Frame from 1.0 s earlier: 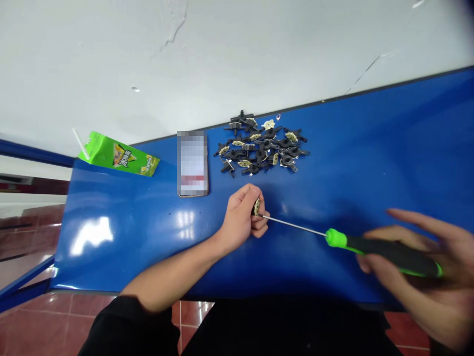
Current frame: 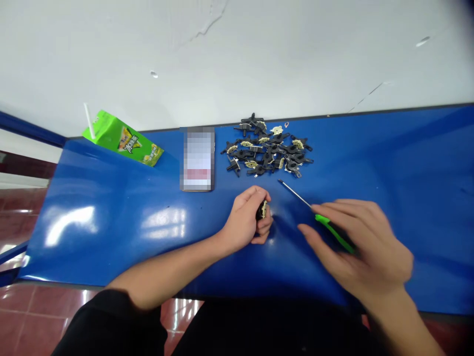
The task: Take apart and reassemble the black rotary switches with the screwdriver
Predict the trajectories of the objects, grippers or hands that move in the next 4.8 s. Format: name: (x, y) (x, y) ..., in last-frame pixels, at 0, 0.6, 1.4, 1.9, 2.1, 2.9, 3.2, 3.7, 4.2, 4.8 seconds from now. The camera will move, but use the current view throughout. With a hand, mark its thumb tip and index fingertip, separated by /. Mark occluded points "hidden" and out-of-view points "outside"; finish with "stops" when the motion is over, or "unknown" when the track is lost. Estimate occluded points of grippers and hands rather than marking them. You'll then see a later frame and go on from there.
black switch housing: (261, 210) (265, 215) (254, 204) (259, 207) (263, 209) (266, 201) (268, 198) (270, 198) (262, 191) (260, 185)
cream switch contact plate: (264, 209) (272, 217) (276, 199) (278, 196) stops
left hand: (274, 184)/(267, 199) (274, 189)/(268, 202) (269, 179)/(272, 195) (272, 185)/(274, 199) (275, 189)/(272, 199) (272, 187)/(273, 193) (282, 194)/(275, 199) (280, 202)/(273, 202) (270, 187)/(273, 185) (274, 180)/(263, 179)
right hand: (301, 222)/(308, 208) (273, 218)/(265, 214) (282, 204)/(274, 197) (266, 210)/(261, 204) (267, 209)/(263, 204) (271, 210)/(271, 200) (276, 204)/(271, 200) (284, 202)/(279, 206) (283, 207)/(272, 206) (280, 209)/(270, 210)

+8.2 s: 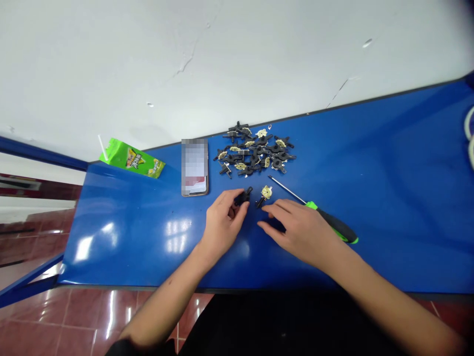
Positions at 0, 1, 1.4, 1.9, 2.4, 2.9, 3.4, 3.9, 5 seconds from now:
black switch housing: (243, 197) (230, 195) stops
black switch rotor shaft: (260, 203) (259, 207) (262, 209) (263, 208) (275, 200) (274, 207) hidden hidden (265, 220)
left hand: (246, 202)/(246, 192) (246, 207)/(248, 195) (259, 214)/(260, 204) (257, 215)/(258, 206) (276, 233)/(276, 228) (258, 203)/(258, 211) (252, 205)/(247, 212) (237, 194)/(239, 202) (257, 203)/(256, 207)
right hand: (262, 217)/(263, 213) (262, 210)/(261, 206) (261, 213)/(264, 210) (266, 210)/(266, 209) (284, 202)/(278, 206) (275, 212)/(275, 210) (263, 210)/(267, 207) (274, 206)/(273, 208) (282, 229)/(264, 220)

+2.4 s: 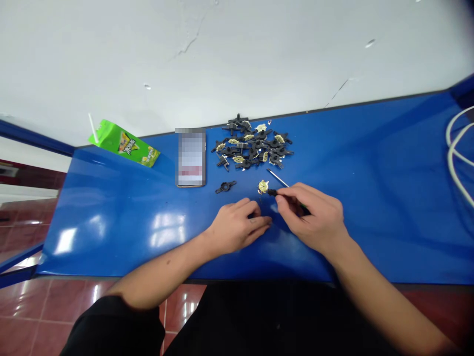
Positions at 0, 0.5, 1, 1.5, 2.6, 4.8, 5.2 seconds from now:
black switch rotor shaft: (272, 192) (270, 199) hidden hidden (260, 212) (246, 205) (251, 207)
left hand: (270, 225)/(270, 221) (254, 195)/(255, 204) (249, 197)/(243, 204) (233, 186)/(235, 194) (254, 194)/(252, 200) (253, 206)/(247, 216) (263, 207)/(251, 220)
right hand: (280, 195)/(274, 198) (271, 204)/(271, 202) (259, 203)/(262, 200) (270, 198)/(269, 200) (277, 220)/(259, 213) (277, 229)/(287, 240) unknown

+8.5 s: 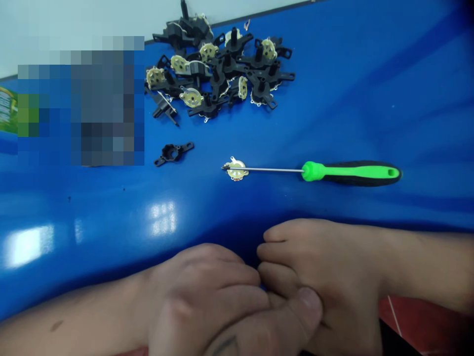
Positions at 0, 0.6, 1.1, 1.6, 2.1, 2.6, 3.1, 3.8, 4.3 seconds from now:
black switch rotor shaft: hidden hidden (246, 212) (249, 213) (247, 211) (219, 169) (199, 164) (208, 177) (214, 183)
right hand: (248, 334)/(284, 309) (250, 311)/(289, 303) (278, 223)/(266, 222) (285, 212)/(258, 222) (274, 204)/(249, 213) (273, 207)/(259, 223) (258, 207)/(237, 217) (260, 224)/(229, 208) (286, 201)/(277, 221)

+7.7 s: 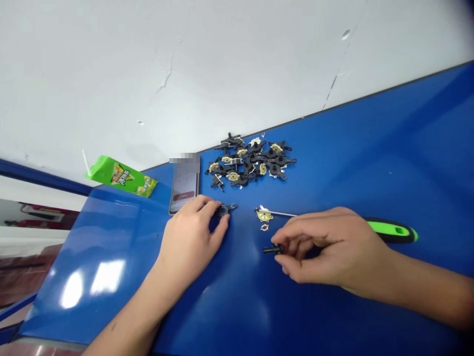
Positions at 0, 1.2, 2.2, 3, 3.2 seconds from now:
black switch housing: (223, 210) (267, 236) (256, 227) (244, 237) (244, 234)
black switch rotor shaft: (275, 249) (270, 238) (257, 229) (244, 241) (245, 238)
left hand: (223, 213)/(221, 207) (278, 254)/(268, 233) (265, 230)/(259, 221) (254, 245)/(247, 230) (253, 242)/(249, 227)
right hand: (280, 256)/(277, 255) (282, 239)/(269, 241) (292, 241)/(265, 220) unknown

